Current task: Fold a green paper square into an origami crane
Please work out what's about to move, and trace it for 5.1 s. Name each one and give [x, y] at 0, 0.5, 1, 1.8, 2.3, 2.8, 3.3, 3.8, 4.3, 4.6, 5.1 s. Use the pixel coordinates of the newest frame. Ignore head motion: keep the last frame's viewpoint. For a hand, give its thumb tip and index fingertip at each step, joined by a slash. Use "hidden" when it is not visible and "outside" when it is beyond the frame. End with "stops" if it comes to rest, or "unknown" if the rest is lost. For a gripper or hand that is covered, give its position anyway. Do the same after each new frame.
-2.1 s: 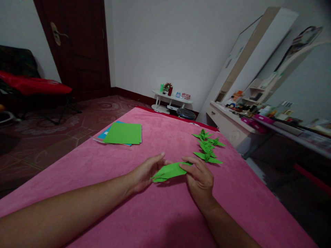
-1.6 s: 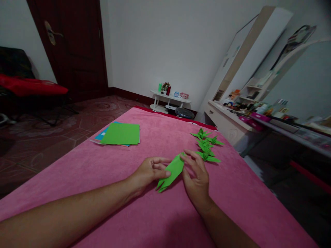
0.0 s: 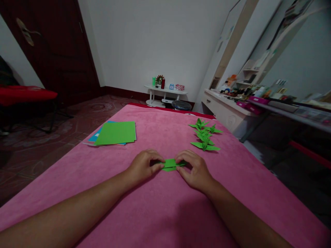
partly folded green origami paper: [170, 165] [172, 165] [171, 165] [171, 164] [173, 165] [170, 165] [171, 164] [172, 164] [171, 165] [179, 151] [177, 155]
left hand: [163, 165]/[167, 164] [167, 168]/[173, 166] [164, 162]/[169, 164] [165, 165]/[172, 162] [168, 161]/[171, 163] [163, 160]/[167, 163] [166, 169]/[167, 169] [168, 170]/[168, 170] [168, 167]/[170, 159] [171, 154]/[164, 138] [179, 156]/[176, 156]
right hand: [179, 167]/[176, 165] [177, 163]/[176, 164] [179, 164]/[179, 164] [178, 164]/[177, 158] [180, 162]/[178, 160] [175, 170]/[176, 170] [175, 168]/[173, 169] [176, 168]/[175, 169] [178, 164]/[175, 160] [181, 156]/[182, 157] [181, 155]/[183, 159]

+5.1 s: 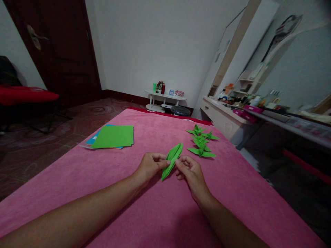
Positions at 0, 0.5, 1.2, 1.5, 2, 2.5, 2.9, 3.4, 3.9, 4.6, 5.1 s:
partly folded green origami paper: [172, 161] [173, 162] [171, 160] [172, 161] [171, 161] [171, 163] [170, 163] [171, 165] [175, 164] [176, 164] [176, 167]
left hand: [174, 162]/[172, 162] [173, 163]/[175, 164] [174, 165]/[170, 163] [173, 164]/[170, 163] [175, 163]/[172, 164] [174, 163]/[172, 163] [175, 163]/[172, 163] [175, 165]/[173, 166] [171, 161]/[175, 170] [173, 164]/[176, 170] [172, 167]/[170, 175]
right hand: [176, 161]/[179, 164] [179, 159]/[178, 165] [171, 167]/[176, 158] [176, 163]/[178, 162] [176, 164]/[176, 164] [177, 163]/[177, 164] [175, 164]/[176, 163] [173, 165]/[175, 166] [177, 163]/[179, 167] [175, 163]/[179, 166] [173, 166]/[178, 168]

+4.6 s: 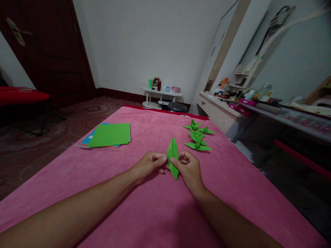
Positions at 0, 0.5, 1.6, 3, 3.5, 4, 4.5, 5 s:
left hand: [169, 158]/[173, 164] [169, 162]/[168, 169] [172, 158]/[170, 166] [172, 160]/[171, 168] [169, 159]/[166, 170] [169, 158]/[165, 160] [168, 157]/[168, 160] [169, 158]/[169, 160]
right hand: [172, 158]/[176, 160] [170, 161]/[175, 162] [171, 158]/[173, 160] [169, 160]/[174, 162] [169, 162]/[172, 162] [170, 159]/[173, 160] [171, 161]/[170, 162] [171, 162]/[168, 163]

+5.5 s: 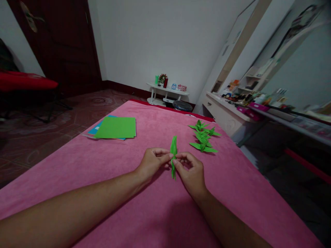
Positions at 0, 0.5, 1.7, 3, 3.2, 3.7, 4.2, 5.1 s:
right hand: [175, 160]/[175, 158] [178, 159]/[179, 158] [178, 158]/[183, 155] [176, 158]/[176, 160] [177, 158]/[177, 161] [178, 158]/[178, 159] [179, 157]/[181, 162] [183, 152]/[176, 158]

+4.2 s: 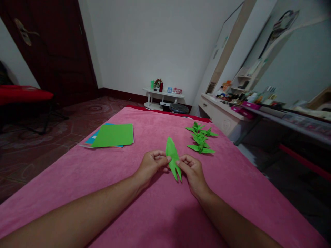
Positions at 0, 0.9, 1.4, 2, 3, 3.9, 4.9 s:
partly folded green origami paper: [173, 158] [170, 155] [171, 158] [171, 158] [168, 167] stops
left hand: [172, 158]/[170, 158] [171, 155]/[169, 158] [175, 160]/[177, 159] [174, 159]/[174, 160] [163, 167]/[167, 167] [158, 165]/[164, 166] [163, 168]/[162, 171]
right hand: [177, 161]/[179, 165] [180, 156]/[174, 162] [177, 159]/[175, 166] [175, 160]/[174, 166] [179, 170]/[173, 169] [175, 173]/[175, 174] [175, 170]/[175, 172]

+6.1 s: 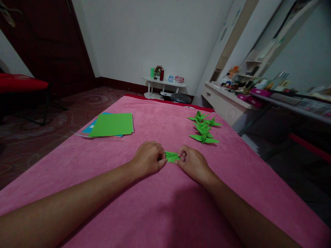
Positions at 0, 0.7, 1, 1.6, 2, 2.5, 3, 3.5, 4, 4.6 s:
partly folded green origami paper: [172, 157] [174, 157] [172, 157] [175, 157] [175, 158] [173, 156] [176, 145] [181, 140] [177, 141] [178, 149]
left hand: [165, 159]/[162, 161] [164, 160]/[169, 162] [162, 164]/[166, 166] [171, 160]/[175, 151] [171, 160]/[172, 158] [168, 160]/[172, 145] [174, 150]/[167, 134] [179, 143]/[173, 142] [177, 143]/[177, 146] [180, 147]/[177, 152]
right hand: [179, 161]/[179, 158] [183, 162]/[182, 157] [183, 163]/[180, 157] [184, 162]/[177, 152] [182, 161]/[174, 156] [175, 162]/[174, 149] [179, 149]/[185, 154] [181, 148]/[183, 152] [181, 148]/[181, 147] [182, 149]/[183, 152]

